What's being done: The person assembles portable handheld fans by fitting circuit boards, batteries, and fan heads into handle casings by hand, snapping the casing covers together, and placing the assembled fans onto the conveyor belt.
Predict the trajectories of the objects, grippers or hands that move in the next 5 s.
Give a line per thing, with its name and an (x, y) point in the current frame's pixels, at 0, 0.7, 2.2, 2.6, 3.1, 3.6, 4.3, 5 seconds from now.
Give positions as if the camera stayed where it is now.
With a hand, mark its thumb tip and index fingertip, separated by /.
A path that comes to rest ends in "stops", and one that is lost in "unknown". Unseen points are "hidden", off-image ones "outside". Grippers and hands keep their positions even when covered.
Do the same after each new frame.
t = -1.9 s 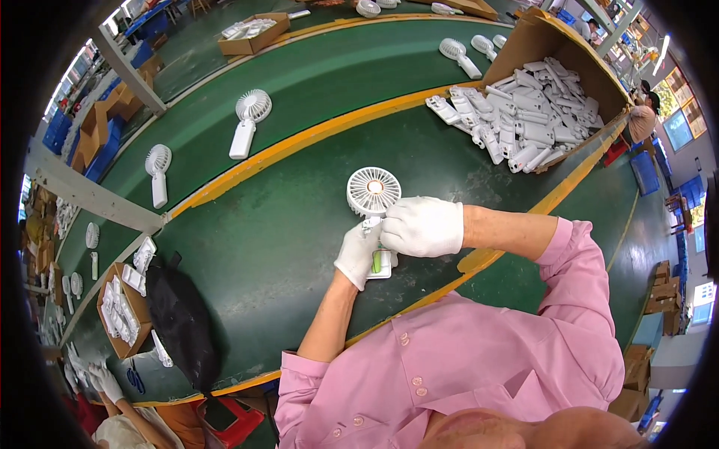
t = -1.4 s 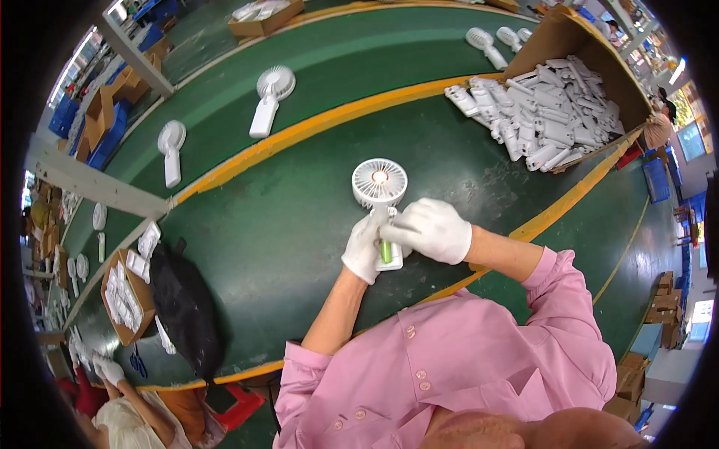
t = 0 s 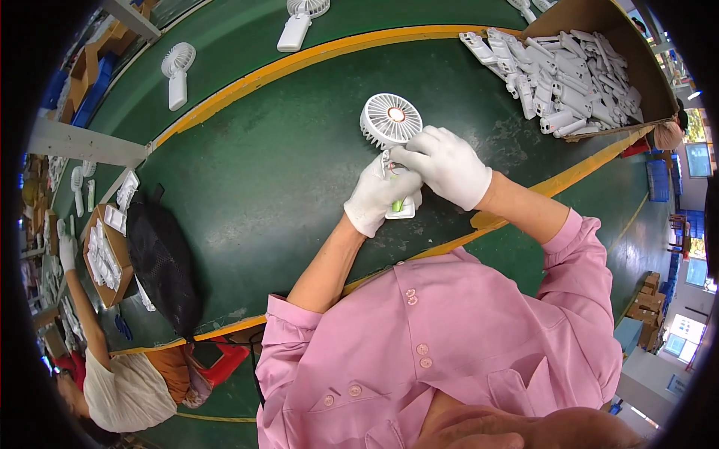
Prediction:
white handheld fan: (392, 137) (391, 134) (382, 130) (391, 119) (398, 114) (376, 130) (388, 127) (375, 132)
white handle cover: hidden hidden hidden hidden (432, 142) (412, 147) (399, 168) (402, 182)
left hand: (415, 174)/(418, 169) (414, 184)/(415, 162) (393, 150)/(400, 147) (397, 141)/(402, 145) (396, 141)/(404, 140) (381, 144)/(398, 139) (354, 141)/(410, 141) (391, 150)/(401, 143)
right hand: (416, 171)/(398, 154) (417, 176)/(392, 174) (481, 65)/(471, 36) (478, 59)/(457, 37) (444, 136)/(430, 123) (413, 182)/(402, 162) (404, 192)/(400, 143) (402, 206)/(404, 150)

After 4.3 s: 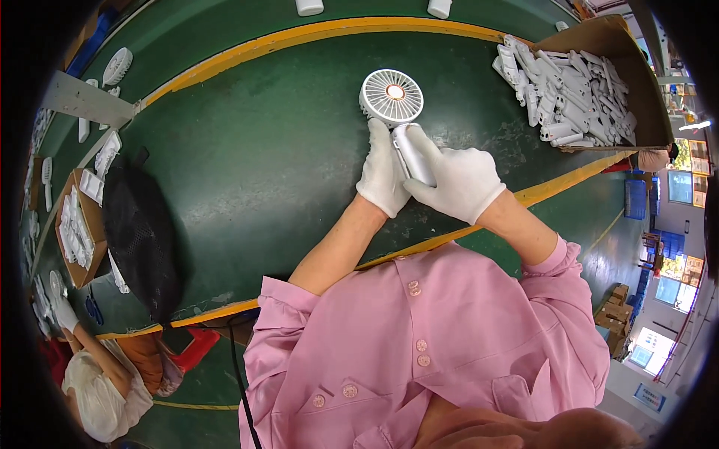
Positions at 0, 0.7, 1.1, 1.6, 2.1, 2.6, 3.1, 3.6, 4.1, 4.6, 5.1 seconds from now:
white handheld fan: (395, 113) (387, 117) (368, 117) (347, 127) (360, 102) (331, 84) outside outside stops
white handle cover: (412, 155) (411, 169) (410, 157) (389, 155) (386, 136) (383, 111) hidden hidden hidden hidden hidden
white handheld fan: hidden (135, 50) (135, 50) (135, 50) (135, 50) (135, 50) (135, 50) (162, 22) (207, 75) (345, 104) (340, 135)
left hand: (365, 121)/(422, 129) (406, 135)/(413, 130) (401, 135)/(406, 124) (389, 145)/(378, 126) (383, 135)/(379, 110) (376, 114)/(371, 94) (402, 119)/(393, 98) (401, 121)/(406, 107) (337, 95)/(394, 93) (412, 133)/(434, 144) (426, 141)/(433, 152)
right hand: (414, 179)/(416, 129) (406, 193)/(416, 137) (408, 167)/(410, 138) (369, 170)/(378, 173) (379, 160)/(386, 169) (389, 128)/(375, 109) outside (186, 64)/(176, 63) (344, 75)/(315, 59) (422, 184)/(405, 155) (348, 121)/(335, 55)

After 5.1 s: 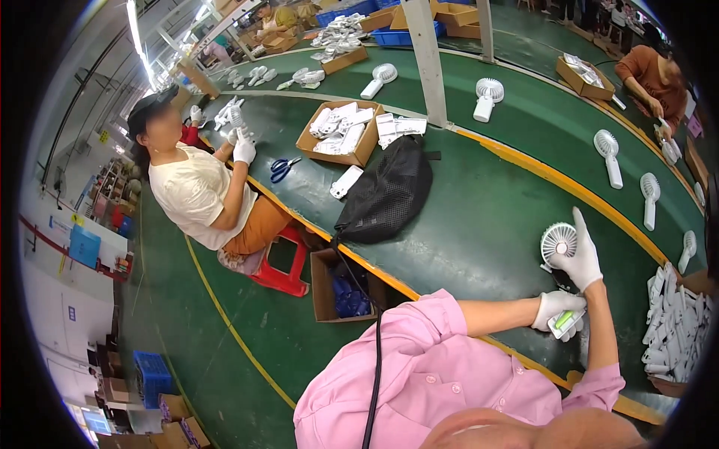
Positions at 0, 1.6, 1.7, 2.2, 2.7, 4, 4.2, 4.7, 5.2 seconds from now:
white handheld fan: (559, 254) (598, 279) (599, 277) (599, 282) (598, 280) (598, 281) (598, 280) (601, 285) (601, 288)
left hand: (585, 304)/(583, 315) (583, 295)/(579, 309) (583, 292)/(580, 306) (584, 294)/(579, 309) (585, 279)/(580, 309) (586, 280)/(580, 311) (586, 280)/(580, 310) (581, 310)/(580, 318) (571, 326)/(578, 312)
right hand: (559, 255)/(578, 210) (599, 299)/(612, 283) (580, 322)/(583, 305) (577, 320)/(580, 306) (582, 309)/(587, 297) (585, 312)/(588, 299) (585, 311)/(588, 299) (582, 321)/(584, 305) (579, 320)/(579, 304)

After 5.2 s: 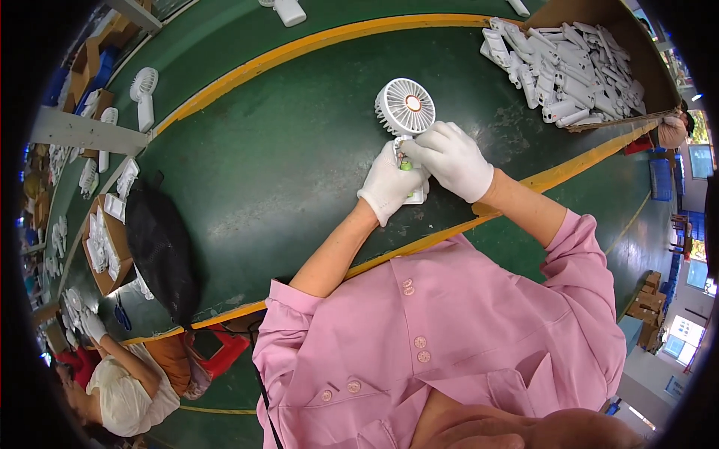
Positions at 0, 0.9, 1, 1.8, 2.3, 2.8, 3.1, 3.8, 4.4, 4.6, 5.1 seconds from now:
white handheld fan: (406, 123) (385, 118) (386, 117) (385, 117) (382, 115) (383, 115) (387, 118) (371, 116) (368, 116) (368, 114) (375, 117)
white handle cover: hidden hidden hidden hidden hidden hidden hidden (425, 123) (409, 135) (413, 133) (397, 156)
left hand: (423, 172)/(417, 151) (387, 137)/(398, 137) (385, 135)/(397, 136) (386, 136)/(401, 141) (384, 134)/(400, 139) (381, 137)/(393, 139) (379, 134)/(389, 133) (371, 128)/(388, 133) (380, 132)/(394, 127) (365, 122)/(397, 119) (359, 127)/(411, 127)
right hand: (423, 161)/(405, 149) (421, 182)/(409, 160) (422, 180)/(412, 154) (418, 178)/(406, 149) (417, 177)/(409, 144) (404, 162)/(394, 154) (481, 104)/(480, 86) (437, 131)/(427, 105) (411, 167)/(400, 146) (414, 162)/(423, 106) (406, 183)/(401, 124)

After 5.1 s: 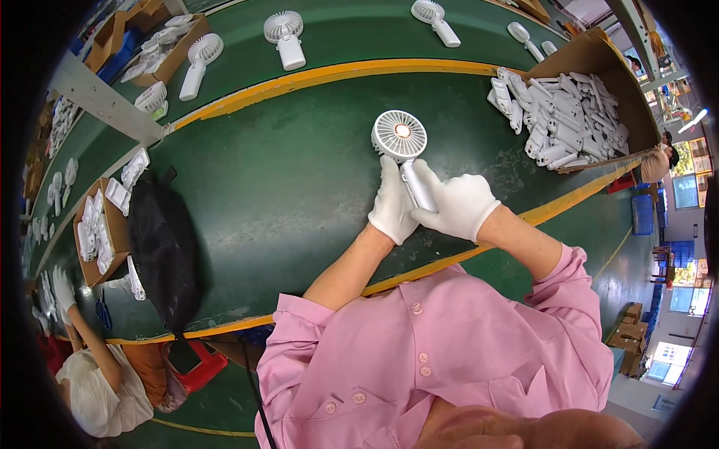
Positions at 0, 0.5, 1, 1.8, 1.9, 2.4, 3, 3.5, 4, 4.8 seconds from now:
white handheld fan: (402, 149) (403, 151) (402, 161) (402, 143) (402, 141) (428, 39) (486, 24) stops
white handle cover: (419, 186) (422, 201) (435, 189) (423, 170) (424, 170) (456, 64) (490, 38) stops
white handheld fan: (152, 100) (152, 100) (152, 100) (152, 100) (152, 100) (152, 100) (152, 100) (198, 57) (222, 56) (274, 78)
left hand: (380, 157)/(426, 163) (411, 171)/(420, 162) (415, 185)/(415, 166) (406, 174)/(400, 150) (407, 172)/(403, 149) (411, 171)/(404, 150) (414, 163)/(415, 150) (400, 174)/(402, 162) (417, 162)/(418, 152) (432, 159)/(432, 156)
right hand: (420, 212)/(420, 159) (417, 228)/(418, 172) (401, 208)/(411, 186) (398, 190)/(403, 193) (401, 192)/(403, 191) (450, 78)/(456, 59) (252, 81)/(249, 60) (209, 79)/(227, 49) (244, 65)/(259, 30) (273, 81)/(269, 77)

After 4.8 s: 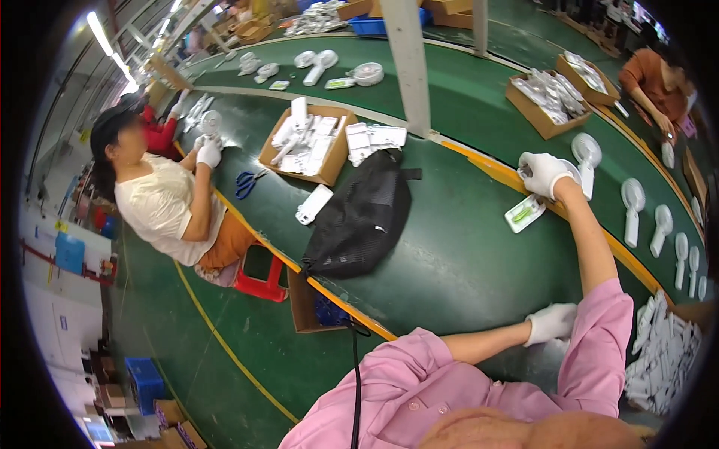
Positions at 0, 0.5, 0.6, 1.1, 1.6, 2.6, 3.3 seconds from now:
white handheld fan: (532, 180) (574, 248) (573, 250) (610, 275) (598, 287) (574, 312) (569, 305)
left hand: (575, 326)/(575, 322) (568, 328)/(574, 315) (569, 329)/(574, 314) (561, 321)/(568, 309) (563, 358)/(575, 319) (558, 344)/(559, 343) (563, 323)/(558, 332)
right hand: (527, 177)/(524, 170) (588, 251)/(589, 238) (585, 240)/(600, 217) (625, 269)/(636, 251) (634, 284)/(629, 266) (596, 299)/(596, 287) (587, 292)/(592, 281)

